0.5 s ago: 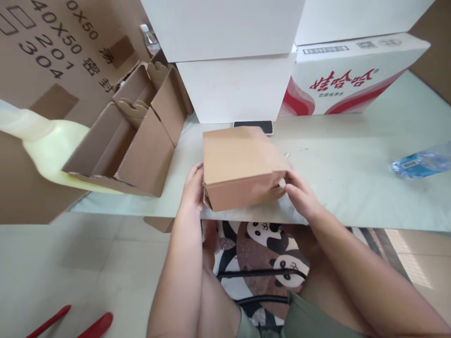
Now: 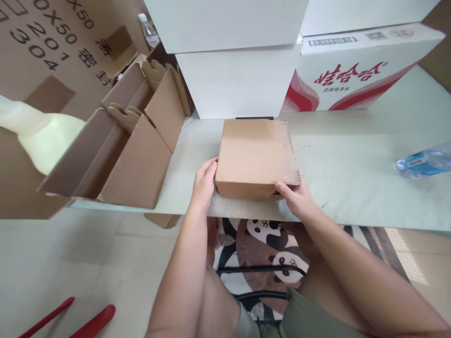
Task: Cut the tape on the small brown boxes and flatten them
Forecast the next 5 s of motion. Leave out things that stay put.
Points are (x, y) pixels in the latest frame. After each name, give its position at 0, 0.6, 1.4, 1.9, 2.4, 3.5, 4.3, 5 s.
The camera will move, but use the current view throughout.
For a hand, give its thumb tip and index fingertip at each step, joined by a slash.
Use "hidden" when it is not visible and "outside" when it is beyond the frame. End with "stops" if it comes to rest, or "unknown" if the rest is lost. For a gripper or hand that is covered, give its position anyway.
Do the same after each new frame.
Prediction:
small brown cardboard box: (255, 158) (261, 152) (264, 150) (263, 150) (262, 149) (262, 150) (262, 149) (262, 156)
left hand: (216, 162)/(221, 162) (219, 164)/(226, 164) (227, 168)/(228, 161) (220, 171)/(223, 159) (223, 171)/(224, 159) (224, 174)/(225, 163) (223, 174)/(224, 163) (223, 167)/(223, 161)
right hand: (274, 182)/(273, 178) (279, 174)/(279, 179) (283, 170)/(280, 171) (283, 170)/(278, 167) (283, 170)/(277, 170) (283, 171)/(279, 168) (282, 170)/(280, 171) (293, 169)/(287, 167)

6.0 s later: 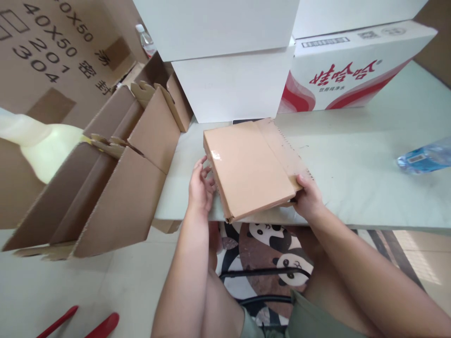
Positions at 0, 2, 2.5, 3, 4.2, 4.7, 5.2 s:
small brown cardboard box: (252, 168) (247, 177) (246, 177) (246, 181) (232, 158) (228, 153) (227, 152)
left hand: (203, 162)/(207, 157) (207, 164)/(205, 167) unknown
right hand: (292, 173)/(285, 173) (285, 177)/(277, 176) (284, 178)/(274, 174) (290, 172)/(278, 174) (280, 173)/(281, 164) (264, 179)/(259, 163) (264, 185)/(260, 159)

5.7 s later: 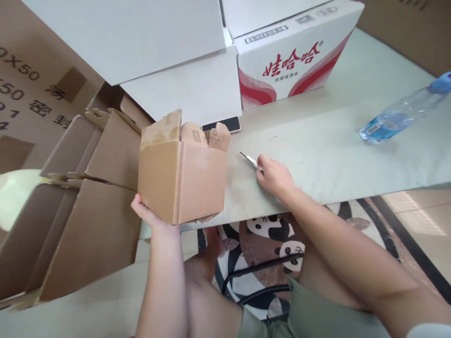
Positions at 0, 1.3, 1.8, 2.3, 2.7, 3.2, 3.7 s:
small brown cardboard box: hidden (188, 172) (181, 177) (186, 181) (184, 175) (182, 175) (199, 176)
white utility knife: (252, 162) (250, 178) (248, 179) (243, 187) (240, 199) (260, 168) (257, 164)
right hand: (258, 170)/(254, 166) (246, 181)/(251, 190) (246, 184)/(251, 192) (239, 192)/(243, 196) (235, 204)/(241, 208) (260, 172)/(257, 161) (240, 170)/(249, 171)

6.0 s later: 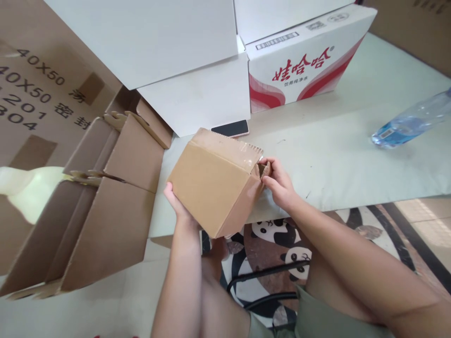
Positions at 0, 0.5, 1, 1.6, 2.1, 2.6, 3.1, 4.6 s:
small brown cardboard box: (216, 182) (215, 184) (215, 184) (215, 184) (215, 185) (220, 177) (226, 165) (239, 154)
left hand: (170, 181)/(191, 179) (171, 182)/(192, 178) (169, 180)/(190, 179) (168, 181)/(190, 180) (170, 181)/(192, 180) (188, 176)/(188, 177) (187, 190)/(191, 164) (204, 183)/(203, 177)
right hand: (261, 179)/(259, 166) (262, 179)/(258, 170) (262, 179)/(258, 170) (262, 181)/(260, 175) (261, 181)/(260, 176) (258, 180)/(262, 181) (255, 182)/(250, 172) (259, 169)/(260, 168)

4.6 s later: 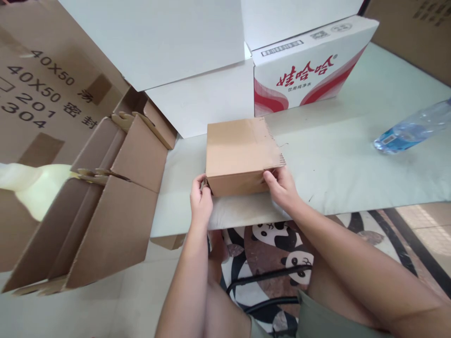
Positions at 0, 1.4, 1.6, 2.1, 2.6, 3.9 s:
small brown cardboard box: (243, 156) (212, 153) (212, 153) (213, 154) (218, 155) (224, 154)
white utility knife: hidden (265, 166) (264, 166) (265, 169) (260, 175) (258, 186)
left hand: (208, 183)/(207, 177) (190, 181)/(186, 180) (190, 181)/(186, 179) (191, 182)/(187, 179) (194, 182)/(192, 180) (201, 183)/(196, 180)
right hand: (264, 170)/(264, 170) (256, 187)/(253, 185) (258, 182)/(259, 182) (263, 185)/(262, 181) (262, 187)/(258, 182) (259, 192)/(253, 193)

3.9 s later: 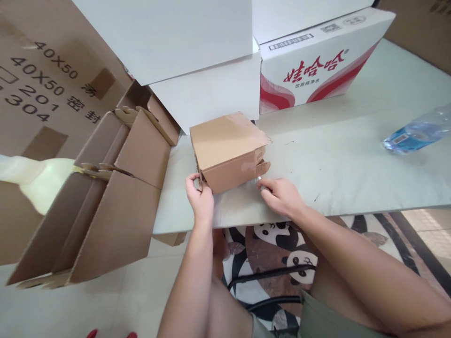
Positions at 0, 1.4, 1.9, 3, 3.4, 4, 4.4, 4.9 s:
small brown cardboard box: (228, 151) (199, 148) (228, 141) (241, 150) (236, 153) (231, 143) (220, 141) (214, 151)
white utility knife: (262, 184) (275, 163) (281, 154) (290, 150) (280, 160) (274, 158) (268, 156) (268, 156)
left hand: (205, 179)/(200, 176) (193, 182)/(183, 180) (215, 188)/(216, 185) (212, 180)/(207, 176) (207, 182)/(200, 177) (201, 182)/(206, 181) (205, 181)/(214, 186) (190, 185)/(186, 195)
right hand: (264, 191)/(257, 192) (274, 179)/(269, 176) (279, 179)/(282, 177) (296, 165)/(293, 158) (284, 168)/(280, 165) (262, 181)/(263, 162) (266, 181)/(267, 165) (263, 174)/(263, 158)

